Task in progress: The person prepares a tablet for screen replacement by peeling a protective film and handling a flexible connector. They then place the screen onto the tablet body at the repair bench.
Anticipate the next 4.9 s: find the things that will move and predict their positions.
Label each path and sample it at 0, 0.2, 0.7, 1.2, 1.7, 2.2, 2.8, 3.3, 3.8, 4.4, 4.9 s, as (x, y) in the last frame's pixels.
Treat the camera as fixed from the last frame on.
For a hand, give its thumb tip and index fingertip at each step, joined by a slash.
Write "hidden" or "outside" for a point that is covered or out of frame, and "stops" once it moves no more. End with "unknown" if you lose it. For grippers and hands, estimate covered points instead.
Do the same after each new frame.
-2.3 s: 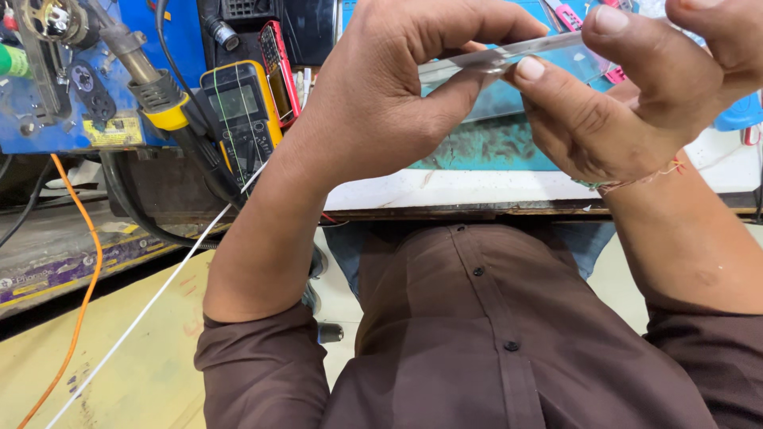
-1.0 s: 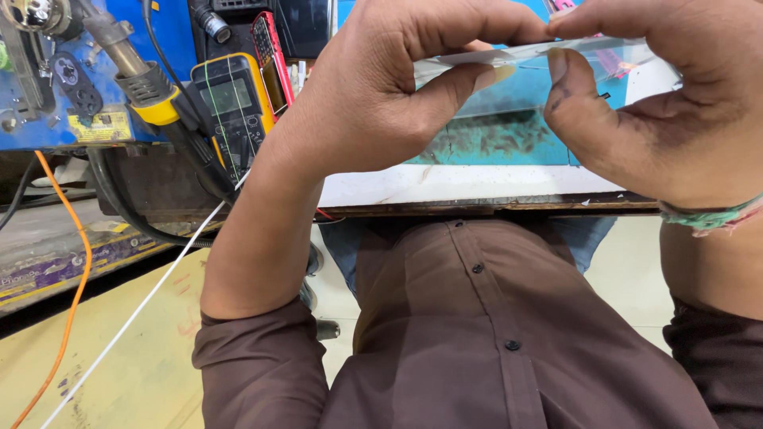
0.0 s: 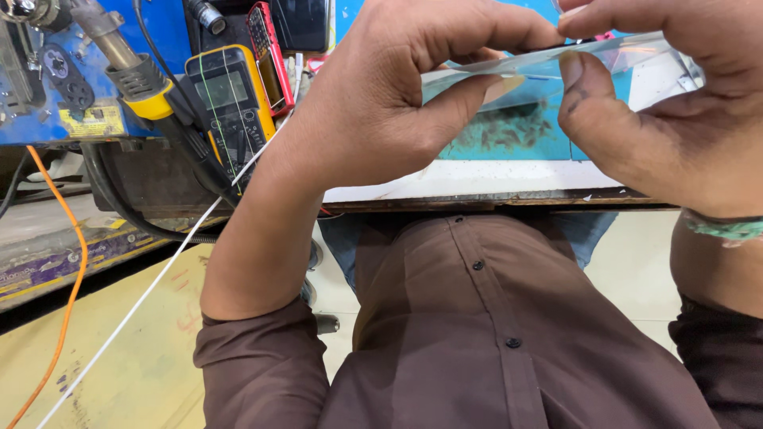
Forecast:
clear tablet touchscreen glass panel: (534, 74) (534, 75) (526, 76) (533, 84) (535, 135) (516, 152) (509, 146) stops
left hand: (504, 80)/(533, 50) (508, 80)/(530, 57) (482, 78)/(500, 34) (486, 90)/(500, 37) (503, 153)/(524, 95) (499, 243)/(549, 192) (509, 241)/(538, 222) (507, 240)/(537, 219) (509, 246)/(539, 223) (514, 257)/(542, 232) (506, 246)/(538, 224)
right hand: (589, 83)/(583, 46) (586, 79)/(578, 52) (576, 66)/(560, 50) (562, 74)/(558, 60) (589, 154)/(583, 105) (589, 220)/(592, 191) (586, 224)/(603, 197) (595, 214)/(595, 195) (627, 220)/(604, 190) (631, 254)/(582, 223) (616, 242)/(581, 210)

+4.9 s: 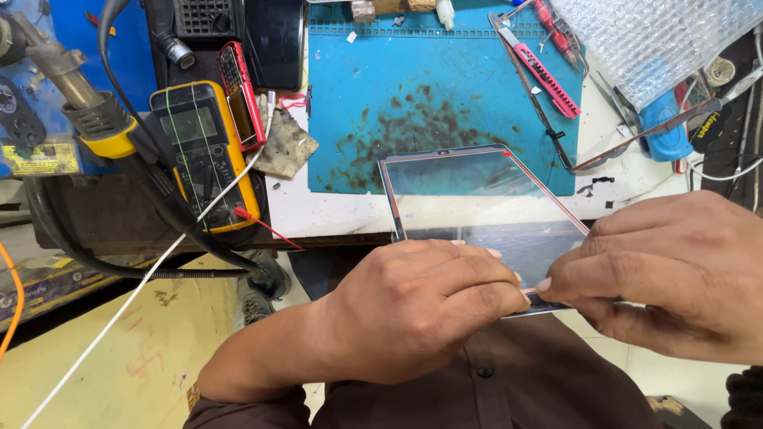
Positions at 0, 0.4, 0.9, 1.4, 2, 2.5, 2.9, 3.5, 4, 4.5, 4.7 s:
right hand: (576, 306)/(547, 281) (586, 313)/(548, 282) (593, 312)/(552, 290) (582, 314)/(545, 285) (564, 317)/(540, 283) (561, 308)/(544, 282) (563, 319)/(561, 294) (570, 334)/(556, 296) (560, 318)/(546, 281) (556, 332)/(540, 290) (551, 328)/(539, 288)

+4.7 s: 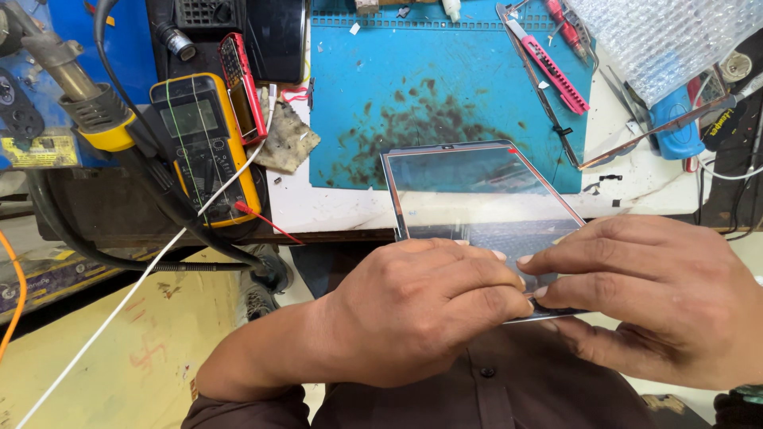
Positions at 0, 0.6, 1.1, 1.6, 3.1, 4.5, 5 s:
clear tablet touchscreen glass panel: (490, 214) (493, 213) (500, 212) (500, 216) (517, 129) (497, 128) (508, 149)
left hand: (484, 319)/(517, 302) (484, 315)/(521, 300) (486, 301)/(517, 294) (485, 297)/(516, 290) (461, 155)/(500, 129) (470, 149)/(487, 124) (475, 176)/(498, 148)
right hand: (558, 327)/(548, 287) (578, 325)/(557, 285) (577, 307)/(564, 272) (578, 309)/(563, 273) (544, 111)/(542, 98) (548, 118)/(545, 108) (542, 116)/(539, 105)

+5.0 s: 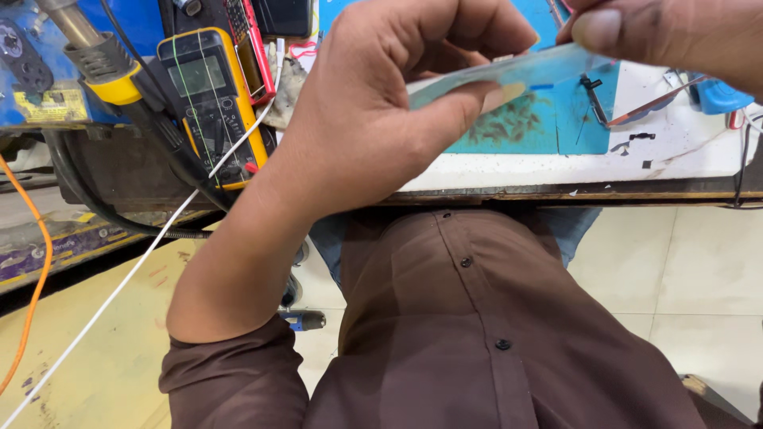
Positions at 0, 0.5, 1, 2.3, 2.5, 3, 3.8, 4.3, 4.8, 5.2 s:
clear tablet touchscreen glass panel: (525, 79) (521, 164) (535, 206) (422, 126) stops
left hand: (484, 89)/(511, 50) (508, 241)/(545, 182) (504, 240)/(516, 212) (481, 202)/(477, 136) (503, 214)/(488, 138) (509, 201)/(511, 126) (509, 199)/(512, 123) (512, 202)/(512, 122) stops
right hand: (564, 41)/(560, 32) (601, 241)/(589, 203) (640, 284)/(613, 269) (577, 136)/(579, 125) (585, 128)/(586, 119) (543, 134)/(557, 139) stops

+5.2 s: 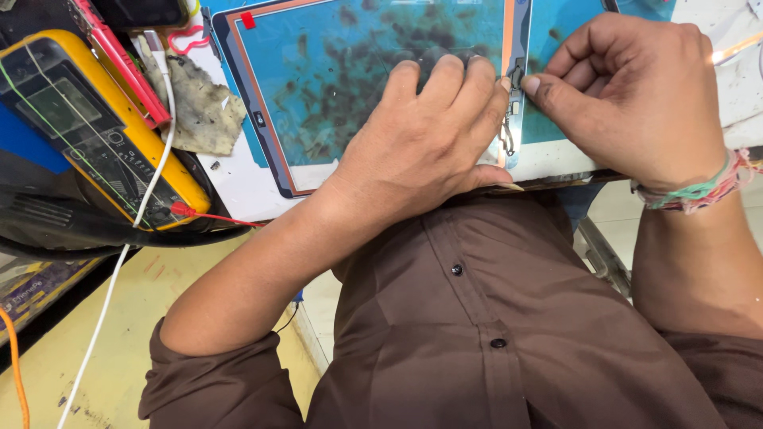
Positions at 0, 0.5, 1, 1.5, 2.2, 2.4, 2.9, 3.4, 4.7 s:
right hand: (532, 79)/(558, 78) (531, 75)/(558, 77) (534, 73)/(563, 78) (536, 58)/(563, 68) stops

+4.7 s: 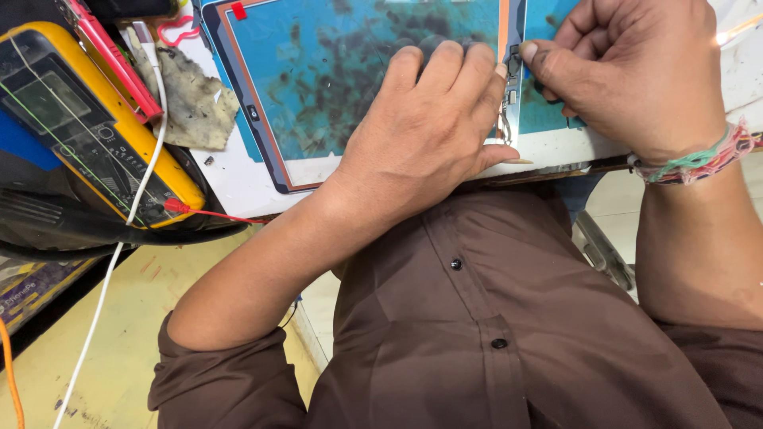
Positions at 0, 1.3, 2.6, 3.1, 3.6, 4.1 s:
left hand: (506, 158)/(485, 67) (505, 156)/(489, 62) (498, 119)/(467, 35) (512, 107)/(473, 19) (472, 161)/(445, 90) (430, 181)/(397, 138)
right hand: (531, 45)/(553, 60) (526, 57)/(554, 65) (492, 2)/(537, 13) outside (525, 54)/(563, 61) (534, 26)/(581, 37)

